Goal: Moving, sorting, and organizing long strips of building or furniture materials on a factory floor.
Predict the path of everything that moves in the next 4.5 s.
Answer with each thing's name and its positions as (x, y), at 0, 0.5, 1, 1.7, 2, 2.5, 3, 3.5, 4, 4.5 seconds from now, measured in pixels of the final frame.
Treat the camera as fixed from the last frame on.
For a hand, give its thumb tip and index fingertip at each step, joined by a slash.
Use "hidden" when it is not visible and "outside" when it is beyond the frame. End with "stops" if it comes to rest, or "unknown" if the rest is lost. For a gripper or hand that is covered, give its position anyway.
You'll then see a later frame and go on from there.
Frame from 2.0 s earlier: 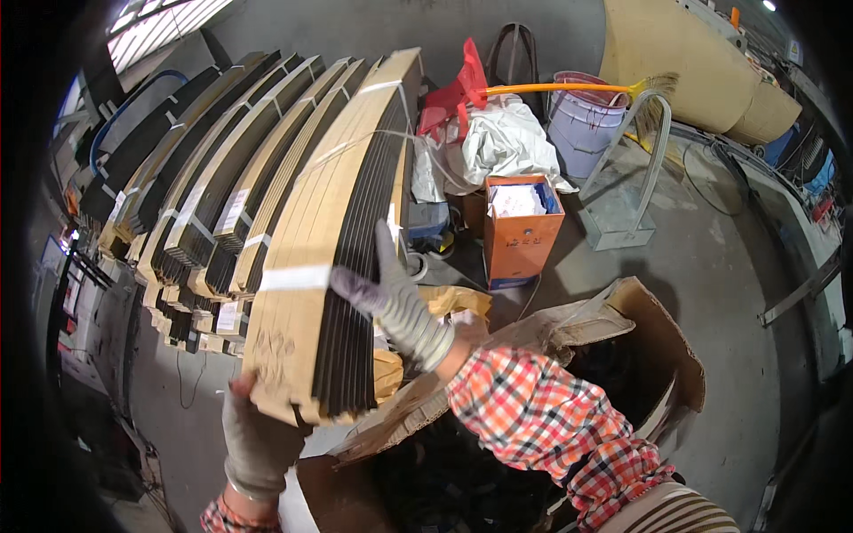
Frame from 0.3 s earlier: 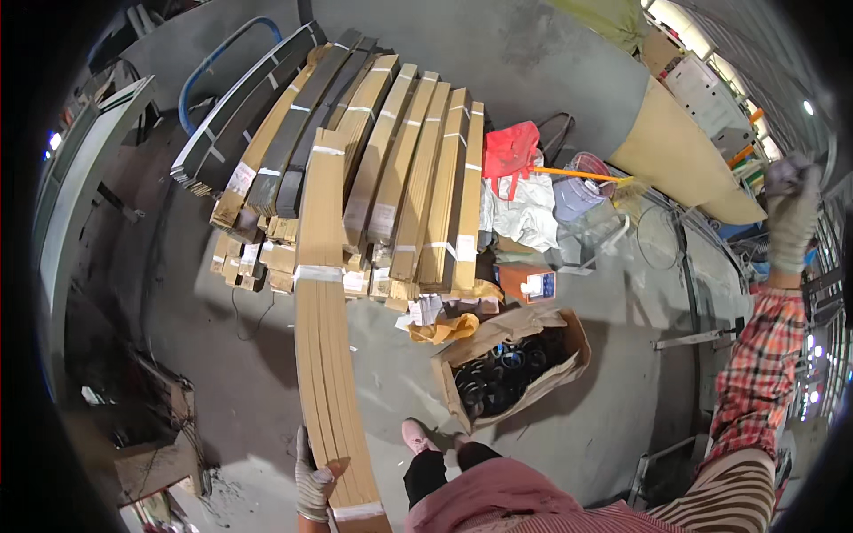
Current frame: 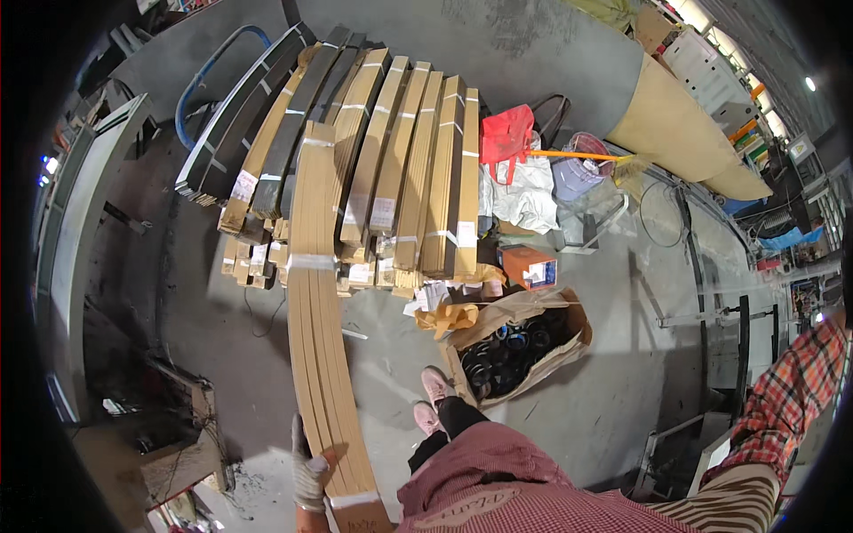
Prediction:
long banded bundle of tan strips with dark edges: (316, 300) (297, 231) (296, 137) stops
long translucent white plastic strap: (720, 289) (682, 375) (623, 512) (592, 522) (477, 430) (487, 405) (454, 376) (480, 318) (512, 224) (488, 266)
left hand: (333, 457)/(308, 412) (283, 317)/(272, 283) (434, 294)/(437, 261) (458, 402)/(446, 404) (461, 431)/(447, 429) (417, 358)/(431, 342) (446, 289)/(446, 290) (431, 311)/(437, 315) (494, 293)/(499, 289) (482, 304)/(486, 298)
right hand: (811, 246)/(815, 240) (663, 359)/(670, 349) (623, 518)/(630, 513) outside (445, 441)/(477, 417) (466, 453)/(462, 451) (435, 484)/(418, 482) (473, 315)/(461, 321) (551, 174)/(547, 184) (480, 311)/(473, 312)

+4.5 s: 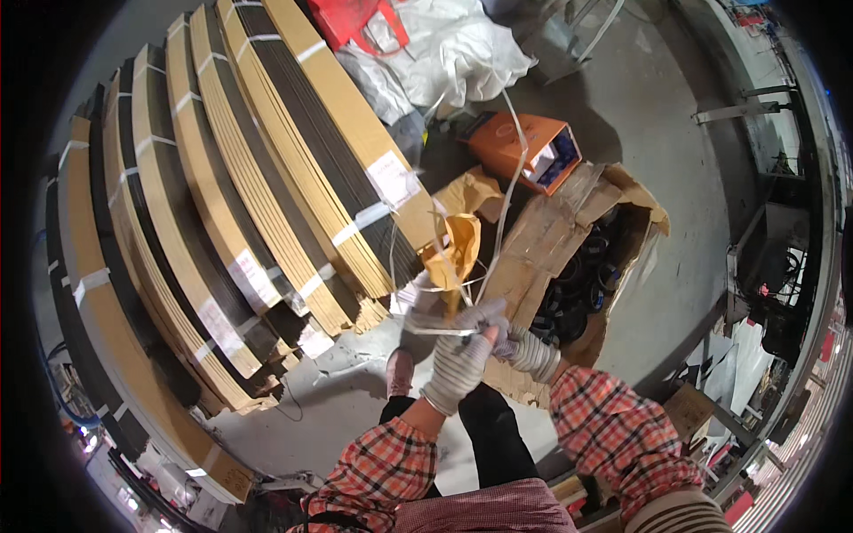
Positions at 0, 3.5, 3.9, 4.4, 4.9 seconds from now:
long translucent white plastic strap: (467, 293) outside outside outside outside
left hand: (496, 336)/(495, 309) outside outside outside outside
right hand: (498, 336)/(486, 331) outside outside outside outside

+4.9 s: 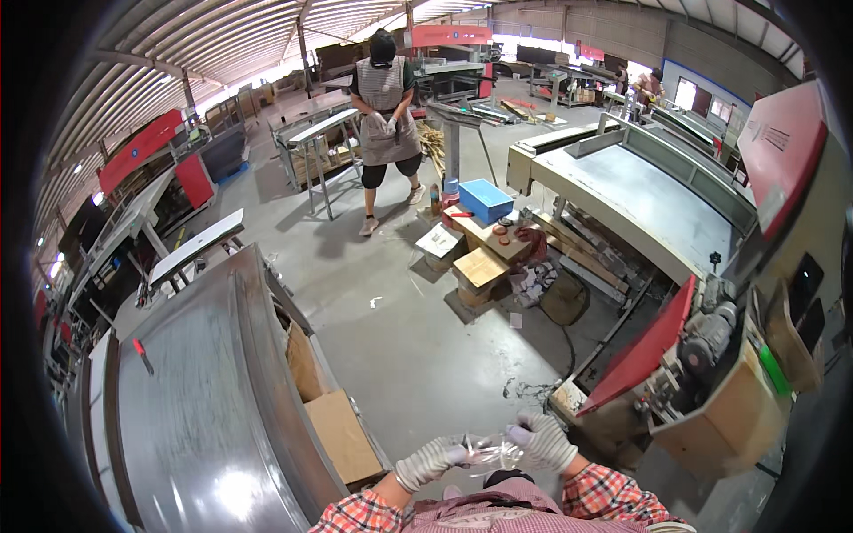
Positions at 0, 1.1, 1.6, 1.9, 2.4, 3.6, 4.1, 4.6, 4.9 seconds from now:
long translucent white plastic strap: (489, 452) (394, 270) (371, 209) (359, 203) (333, 170) (364, 72) (399, 94) hidden hidden
left hand: (478, 455)/(488, 443) (377, 287)/(379, 293) (364, 222)/(368, 224) (350, 216)/(348, 221) (328, 167)/(330, 170) (298, 159)/(304, 165) (271, 162)/(274, 168) (281, 158)/(277, 159) (330, 125)/(333, 120)
right hand: (511, 430)/(515, 434) (389, 243)/(391, 250) (377, 201)/(378, 209) (345, 185)/(347, 190) (331, 163)/(331, 171) (361, 74)/(364, 72) (386, 111)/(395, 108) (351, 154)/(358, 158) (335, 175)/(338, 184)

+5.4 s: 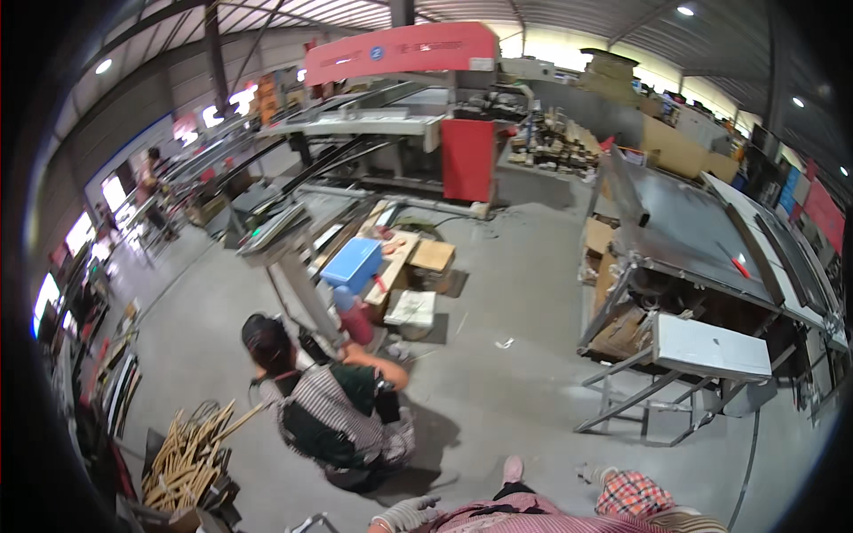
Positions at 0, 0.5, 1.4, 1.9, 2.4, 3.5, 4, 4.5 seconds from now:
left hand: (439, 509)/(436, 496) (412, 430)/(413, 429) (513, 231)/(512, 234) (450, 258)/(447, 259) (552, 159)/(553, 161) (527, 190)/(525, 195) (555, 168)/(554, 173) (549, 169)/(548, 172)
right hand: (573, 476)/(576, 476) (578, 404)/(581, 400) (592, 163)/(596, 164) (578, 104)/(580, 103) (581, 116)/(583, 114) (576, 177)/(575, 180) (599, 183)/(600, 185) (614, 188)/(613, 192)

